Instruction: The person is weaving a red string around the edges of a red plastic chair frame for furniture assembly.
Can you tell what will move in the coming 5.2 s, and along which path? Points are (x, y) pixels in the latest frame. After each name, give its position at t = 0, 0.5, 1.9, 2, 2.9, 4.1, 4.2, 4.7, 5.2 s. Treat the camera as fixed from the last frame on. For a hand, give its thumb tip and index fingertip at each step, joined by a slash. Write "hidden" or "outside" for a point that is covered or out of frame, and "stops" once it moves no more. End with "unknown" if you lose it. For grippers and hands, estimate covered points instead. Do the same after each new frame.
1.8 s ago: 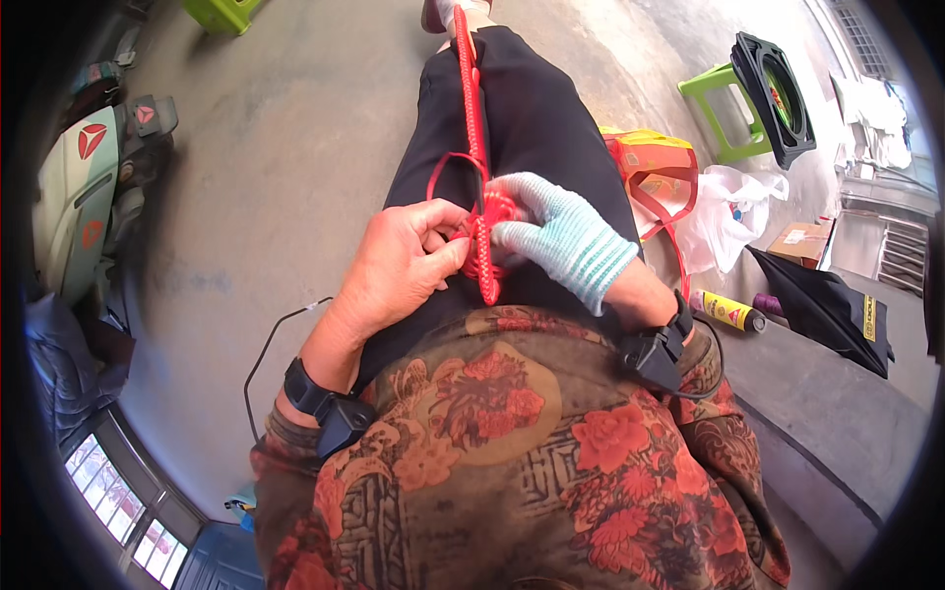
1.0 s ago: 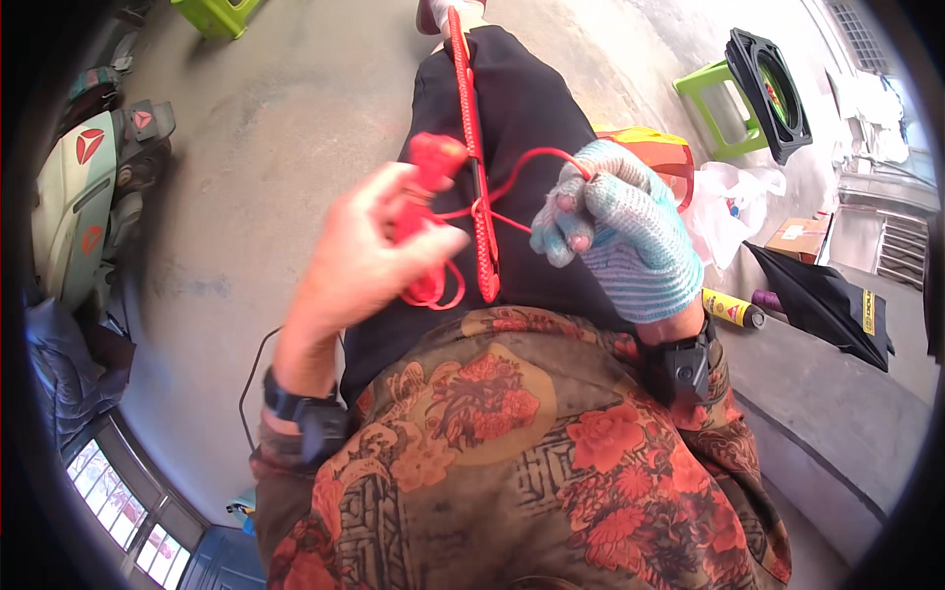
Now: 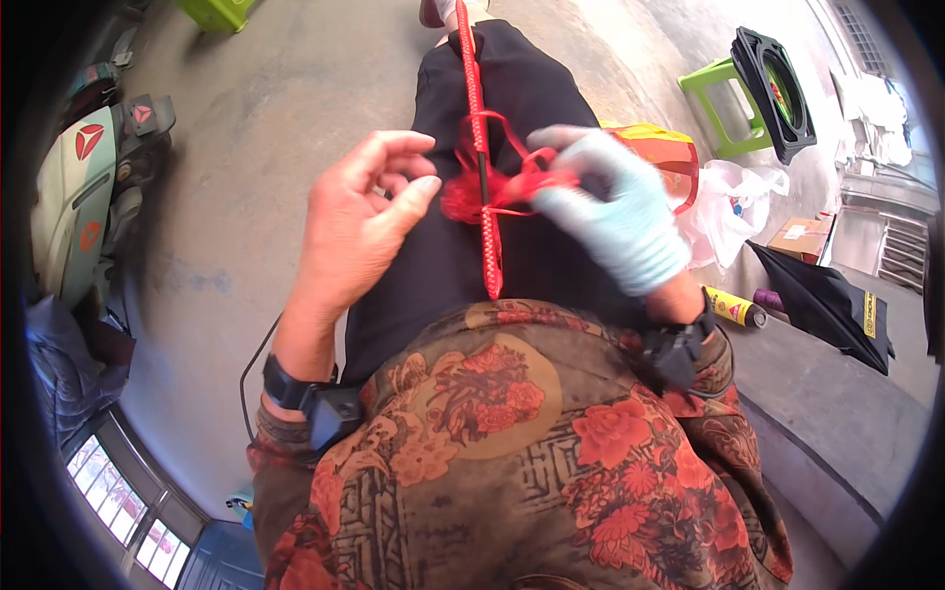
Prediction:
bundle of red string: (502, 189) (619, 271) (326, 198) (172, 312) (389, 167) (512, 220) (509, 226) (587, 191) (459, 216)
left hand: (433, 180)/(428, 140) (302, 192)/(388, 172) (249, 157)/(287, 141) (97, 243)/(111, 262) (377, 189)/(366, 155) (297, 299)/(335, 286) (315, 344)/(338, 341) (385, 158)/(409, 134) (439, 216)/(442, 193)
right hand: (545, 193)/(558, 181) (566, 187)/(541, 178) (506, 162)/(550, 83) (446, 202)/(447, 114) (592, 126)/(602, 97) (496, 244)/(480, 238) (477, 243)/(464, 247) (579, 150)/(584, 132) (521, 191)/(532, 151)

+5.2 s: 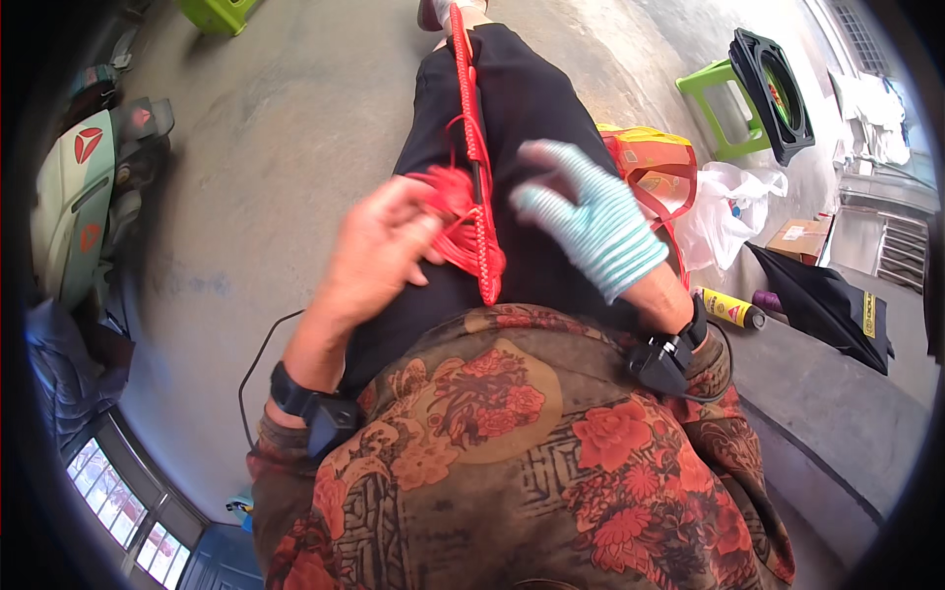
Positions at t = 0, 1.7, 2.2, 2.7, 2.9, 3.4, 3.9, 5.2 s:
bundle of red string: (458, 221) (477, 198) (669, 253) (537, 285) (572, 272) (492, 233) (179, 271) (523, 175)
left hand: (438, 222)/(441, 198) (443, 205)/(448, 170) (286, 170)/(394, 137) (344, 342)/(366, 349) (323, 219)/(360, 199) (471, 233)/(475, 215) (117, 234)/(176, 137) (437, 189)/(441, 152)
right hand: (519, 197)/(530, 156) (517, 208)/(530, 195) (661, 175)/(602, 171) (472, 267)/(478, 274) (546, 199)/(529, 204) (508, 199)/(498, 183) (465, 160)/(453, 147) (550, 188)/(560, 170)

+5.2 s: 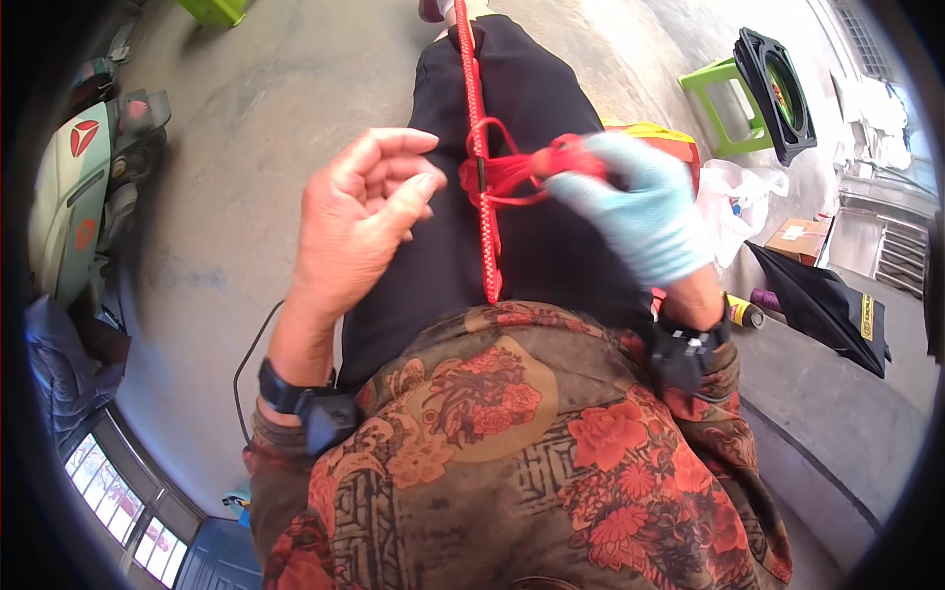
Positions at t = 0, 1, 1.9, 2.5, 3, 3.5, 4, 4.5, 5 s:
bundle of red string: (529, 168) (496, 280) (499, 296) (651, 212) (483, 238) (103, 425) (385, 239) (298, 186) (461, 228)
red string-wrapped frame: (481, 153) (469, 154) (472, 165) (446, 174) stops
left hand: (439, 181)/(443, 143) (384, 233)/(402, 244) (433, 242)/(445, 255) (323, 298)/(358, 288) (452, 249)/(457, 219) unknown
right hand: (556, 183)/(566, 164) (453, 310)/(495, 286) (461, 330)/(499, 298) (694, 124)/(660, 118) (486, 210)/(476, 195) (402, 256)/(400, 190) (612, 349)/(597, 328) (613, 135)/(611, 119) (490, 234)/(497, 204)

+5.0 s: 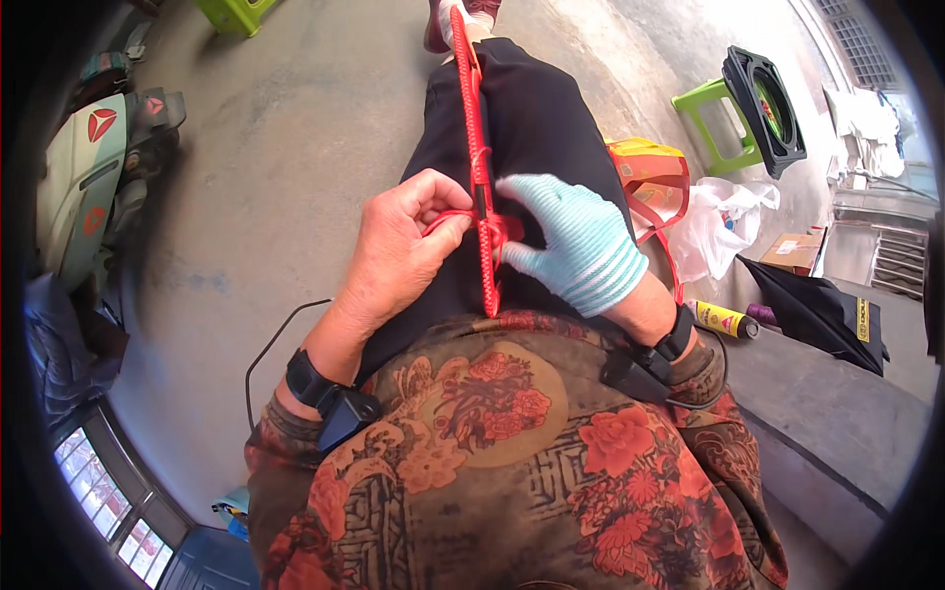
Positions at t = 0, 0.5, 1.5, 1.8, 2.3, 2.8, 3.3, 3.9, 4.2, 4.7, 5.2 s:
bundle of red string: (480, 229) (640, 439) (563, 203) (492, 234) (141, 293) (476, 221) (373, 185) (658, 266) (625, 265) (533, 254) (535, 236)
left hand: (463, 224)/(463, 210) (360, 167)/(478, 171) (413, 199)/(435, 162) (468, 247)/(476, 237) (85, 278)/(111, 256) (508, 263)/(482, 233) (371, 218)/(374, 190) (429, 244)/(500, 243) (260, 212)/(344, 223) (361, 330)/(381, 348) (475, 234)/(484, 215)
right hand: (507, 235)/(514, 207) (743, 428)/(709, 396) (572, 168)/(567, 169) (505, 226)/(495, 201) (451, 230)/(437, 186) (567, 301)/(557, 276) (557, 202)/(542, 201) (784, 265)/(740, 230) (630, 204)/(580, 185) (498, 228)/(481, 244) (523, 204)/(522, 194)

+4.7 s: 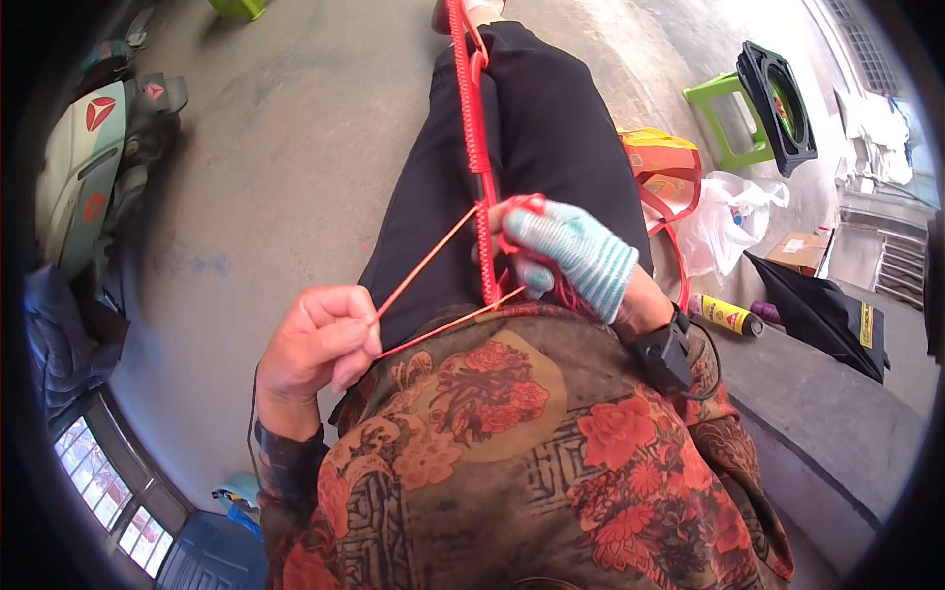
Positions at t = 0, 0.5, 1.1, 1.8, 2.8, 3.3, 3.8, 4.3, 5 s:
bundle of red string: (539, 243) (541, 224) (259, 283) (440, 203) (672, 328) (537, 282) (667, 214) (533, 228) (115, 340)
red string-wrapped frame: (478, 156) (489, 156) (489, 156) (485, 158) (498, 151) (472, 160) (489, 156) stops
left hand: (358, 321)/(378, 339) (479, 221)/(488, 201) (169, 229)/(239, 144) (478, 233)/(458, 176) (421, 206)/(521, 170) (409, 264)/(429, 266) (418, 262)/(423, 290) (447, 202)/(466, 186) (46, 280)/(64, 251)
right hand: (503, 216)/(485, 232) (530, 191)/(529, 180) (468, 194)/(459, 125) (610, 178)/(585, 179) (852, 267)/(812, 246) (488, 218)/(478, 234) (720, 134)/(692, 129) (520, 195)/(520, 184) (434, 197)/(441, 162)

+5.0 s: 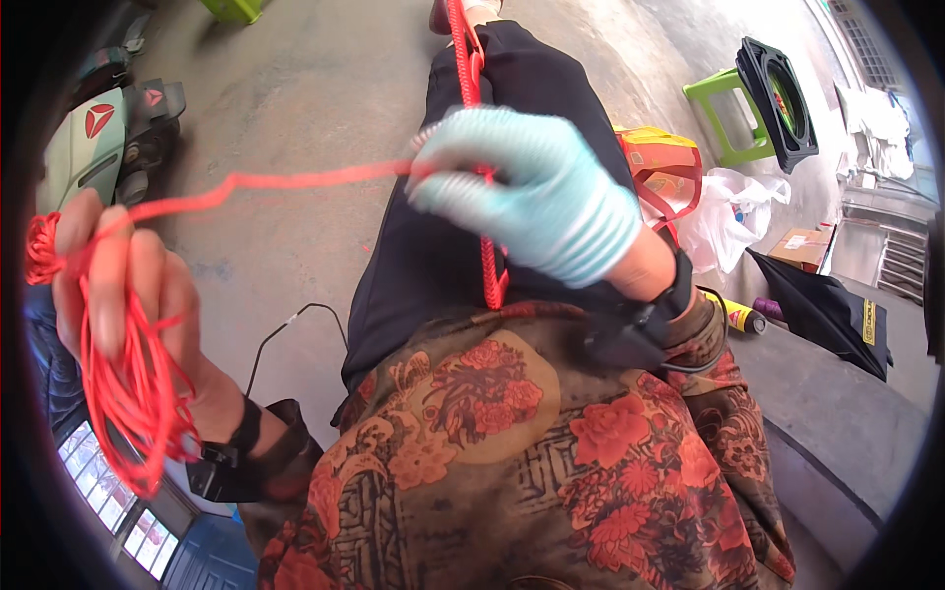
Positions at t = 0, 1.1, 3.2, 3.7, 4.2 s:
bundle of red string: (118, 347) (465, 221) (499, 224) (231, 255) (188, 264)
left hand: (51, 292)/(67, 263) (423, 223)/(444, 194) (470, 232)/(481, 191) (151, 207)/(175, 192) (113, 251)/(154, 164)
right hand: (425, 202)/(433, 166) (501, 227)/(515, 205) (503, 225)/(501, 170) (466, 177)/(471, 98) (495, 202)/(503, 111)

